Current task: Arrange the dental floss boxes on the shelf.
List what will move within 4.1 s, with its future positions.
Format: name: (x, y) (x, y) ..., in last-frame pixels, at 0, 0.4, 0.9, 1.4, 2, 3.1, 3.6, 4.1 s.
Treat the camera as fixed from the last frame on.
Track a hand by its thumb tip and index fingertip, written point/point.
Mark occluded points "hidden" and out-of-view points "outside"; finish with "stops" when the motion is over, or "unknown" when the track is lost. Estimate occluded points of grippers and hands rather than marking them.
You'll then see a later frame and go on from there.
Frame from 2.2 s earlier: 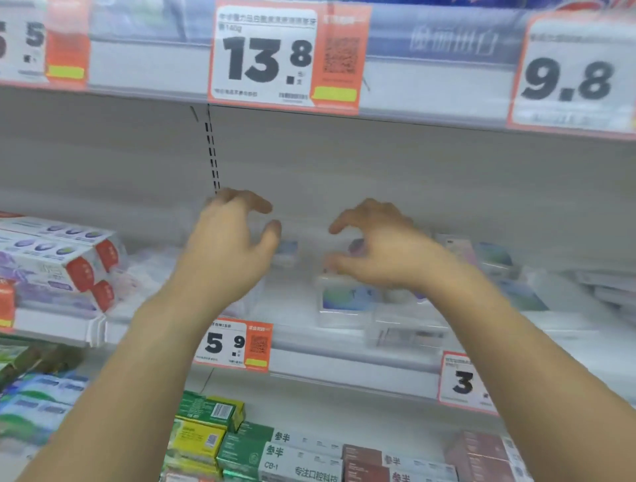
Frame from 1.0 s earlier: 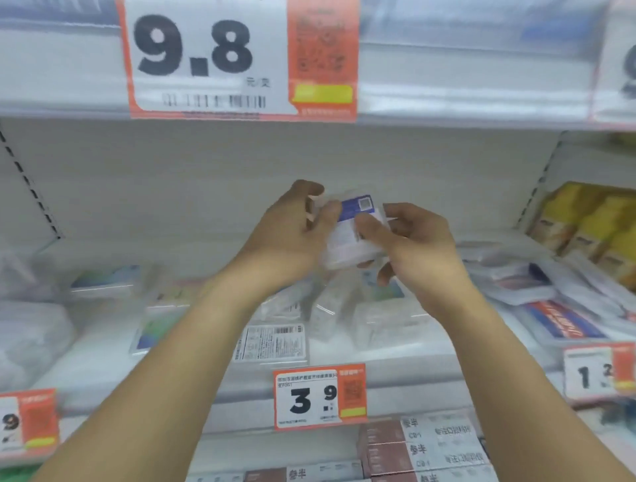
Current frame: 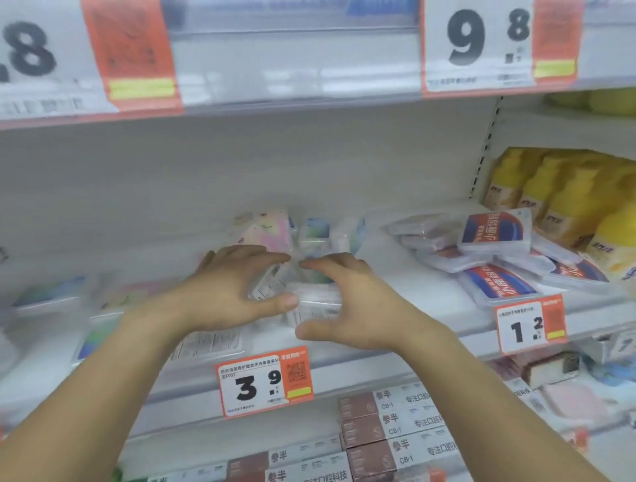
blue-green floss box: (52, 295) (52, 295) (52, 295) (52, 295) (52, 295) (20, 299) (188, 255) (185, 256)
clear floss box with barcode label: (318, 303) (325, 303) (308, 310) (308, 310) (296, 311) (313, 306) hidden hidden
left hand: (297, 298)/(292, 256) (229, 271)/(225, 249) (257, 280)/(261, 272) (255, 281)/(251, 278) (175, 291)/(171, 269) outside outside outside
right hand: (297, 329)/(298, 264) (294, 291)/(307, 245) (240, 255)/(252, 208) (293, 247)/(280, 220) (266, 324)/(283, 289) (39, 321)/(35, 278) (187, 262)/(218, 239) outside

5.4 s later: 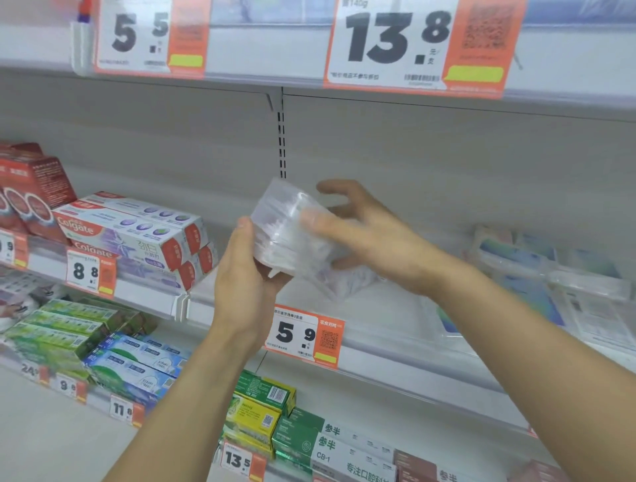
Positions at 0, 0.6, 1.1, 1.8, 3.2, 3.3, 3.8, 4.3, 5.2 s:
clear floss box with purple label: (288, 229) (303, 217) (261, 266) (273, 275) (263, 274) (264, 274) (245, 272) (245, 272) (266, 275)
clear floss box with purple label: (343, 278) (343, 278) (322, 270) (333, 278) (337, 289) (337, 289) (337, 289) (337, 289) (323, 286)
clear floss box with purple label: hidden hidden hidden hidden (372, 257) (372, 257) (380, 249) (363, 226) (336, 244)
left hand: (252, 219)/(281, 216) (300, 246)/(271, 213) (248, 275)/(263, 241) (294, 292)/(285, 263) (273, 266)/(269, 246) (273, 266)/(269, 246) (318, 259)/(321, 243) (357, 228)/(344, 199) (280, 235)/(259, 232)
right hand: (301, 221)/(311, 192) (311, 242)/(344, 196) (307, 292)/(303, 249) (321, 295)/(322, 261) (303, 243)/(293, 231) (298, 239)/(293, 229) (376, 247)/(393, 213) (383, 232)/(372, 193) (321, 257)/(355, 227)

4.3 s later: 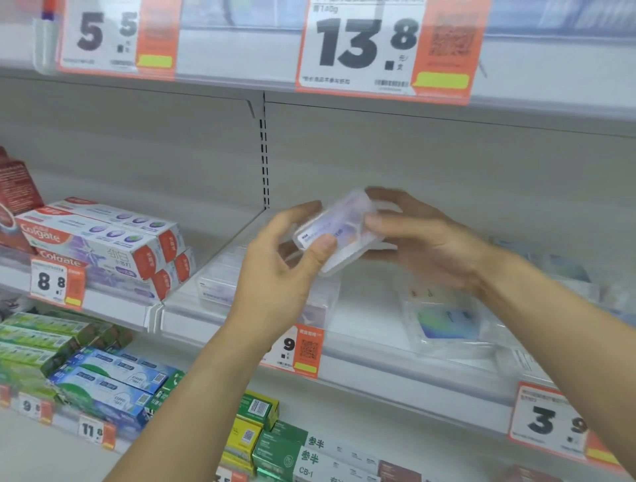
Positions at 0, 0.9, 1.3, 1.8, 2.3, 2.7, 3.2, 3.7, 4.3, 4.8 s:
blue-green floss box: (449, 328) (449, 328) (449, 328) (449, 328) (449, 328) (449, 328) (449, 328) (449, 328) (468, 322) (492, 318)
blue-green floss box: (505, 311) (505, 311) (505, 311) (505, 311) (505, 311) (505, 311) (505, 311) (518, 312) (534, 313) (629, 297)
clear floss box with purple label: (224, 280) (244, 283) (252, 285) (253, 283) (261, 286) (263, 287) (261, 281) (271, 288) stops
clear floss box with purple label: (320, 298) (304, 294) (310, 297) (311, 297) stops
clear floss box with purple label: (338, 232) (316, 250) (319, 252) (320, 252) (326, 253) (328, 253) (328, 251) (332, 257) (332, 257) hidden
left hand: (335, 234)/(322, 205) (259, 242)/(238, 239) (260, 241)/(239, 239) (262, 240)/(239, 239) (264, 242)/(244, 241) (262, 241)/(243, 242) (260, 242)/(241, 240) (304, 205)/(290, 199) (482, 343)/(456, 285) (474, 335)/(483, 287)
right hand: (360, 238)/(351, 199) (301, 264)/(336, 233) (311, 256)/(341, 235) (308, 260)/(336, 240) (312, 262)/(341, 243) (313, 260)/(341, 244) (314, 264)/(339, 245) (399, 237)/(403, 229) (509, 345)/(504, 278) (568, 335)/(621, 258)

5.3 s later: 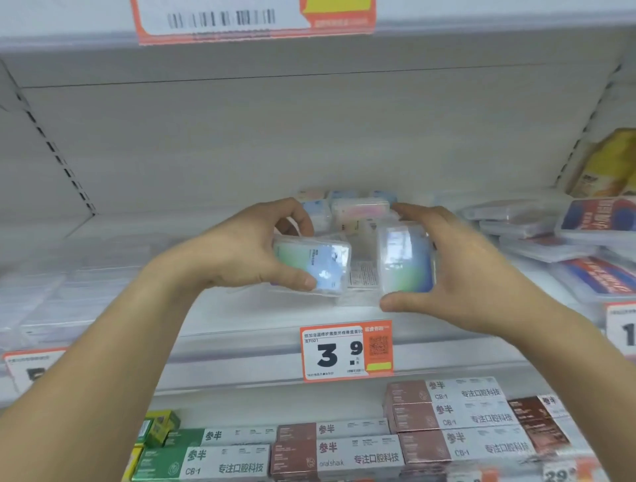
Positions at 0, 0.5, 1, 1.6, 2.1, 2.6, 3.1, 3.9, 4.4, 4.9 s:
blue-green floss box: (312, 265) (336, 273) (405, 255) (366, 272) (314, 293) stops
blue-green floss box: (405, 258) (405, 258) (496, 255) (476, 274) (378, 265) (406, 243) (424, 275) (406, 288) (398, 287) (396, 286)
pink-yellow floss box: hidden hidden hidden hidden (329, 225) (331, 240) (305, 242) (347, 291) (335, 291) (336, 291)
left hand: (315, 284)/(314, 236) (349, 291)/(331, 259) (420, 255)/(389, 231) (372, 258)/(356, 242) (308, 197)/(319, 237) (317, 229)/(326, 195) (318, 231)/(314, 209) (360, 299)/(338, 292) (352, 305)/(333, 294) (312, 244)/(287, 264)
right hand: (380, 310)/(385, 209) (379, 297)/(385, 215) (472, 254)/(489, 232) (464, 303)/(452, 245) (362, 295)/(361, 260) (390, 244)/(410, 207) (412, 277)/(415, 239) (386, 310)/(399, 274) (372, 315)/(379, 264) (398, 186)/(400, 186)

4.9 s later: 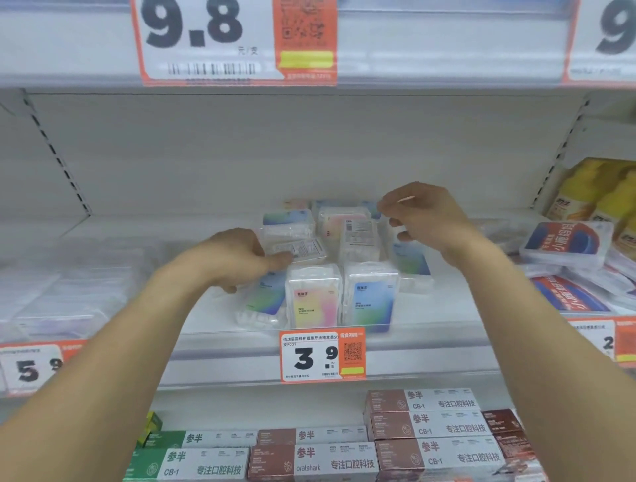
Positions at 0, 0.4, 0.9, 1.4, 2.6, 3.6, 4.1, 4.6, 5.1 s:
blue-green floss box: (263, 300) (259, 303) (239, 288) (269, 189) (357, 217) (376, 237) (389, 209) (372, 221) (376, 213)
blue-green floss box: (361, 238) (361, 228) (389, 186) (364, 172) (427, 281) (422, 295) stops
pink-yellow floss box: hidden hidden hidden hidden hidden hidden hidden (319, 265) (318, 236)
left hand: (295, 254)/(272, 271) (289, 297)/(274, 263) (251, 289)/(248, 262) (269, 160)/(249, 161) (359, 212)/(345, 171) (332, 198)/(343, 212) (334, 267)/(338, 250) (315, 252)/(316, 246) (330, 246)/(314, 224)
right hand: (378, 203)/(380, 203) (346, 257)/(359, 208) (382, 189)/(395, 173) (374, 157)/(374, 156) (428, 279)/(416, 247) (384, 217)/(382, 208) (416, 175)/(417, 173) (392, 193)/(392, 190) (397, 187)/(402, 184)

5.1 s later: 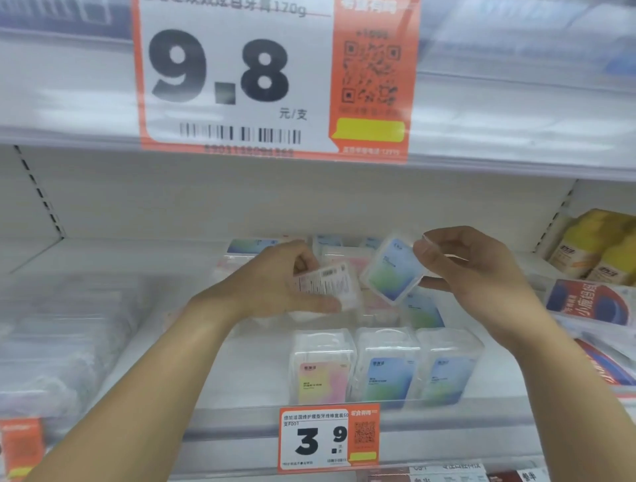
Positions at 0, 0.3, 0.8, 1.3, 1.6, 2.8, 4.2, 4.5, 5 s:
blue-green floss box: (396, 268) (379, 286) (381, 319) stops
pink-yellow floss box: (326, 287) (303, 257) (316, 258) (323, 261) (326, 264) (295, 276) (325, 318) stops
pink-yellow floss box: (214, 341) (214, 341) (214, 341) (214, 341) (214, 341) (214, 341) (214, 341) (190, 332) (172, 275)
pink-yellow floss box: (368, 292) (368, 292) (368, 292) (368, 292) (368, 292) (368, 292) (368, 292) (347, 280) (274, 253)
left hand: (340, 301)/(320, 272) (297, 223)/(316, 256) (314, 220)/(322, 258) (322, 226)/(329, 254) (326, 227)/(330, 254) (302, 287)/(298, 243) (277, 281)/(263, 285) (216, 352)/(227, 294) (229, 284)/(221, 224)
right hand: (418, 240)/(421, 235) (400, 260)/(390, 249) (369, 305)/(370, 312) (371, 309)/(375, 323) (435, 329)/(410, 303) (366, 297)/(368, 278) (360, 279)/(370, 272) (345, 314)/(359, 291) (265, 248)/(293, 218)

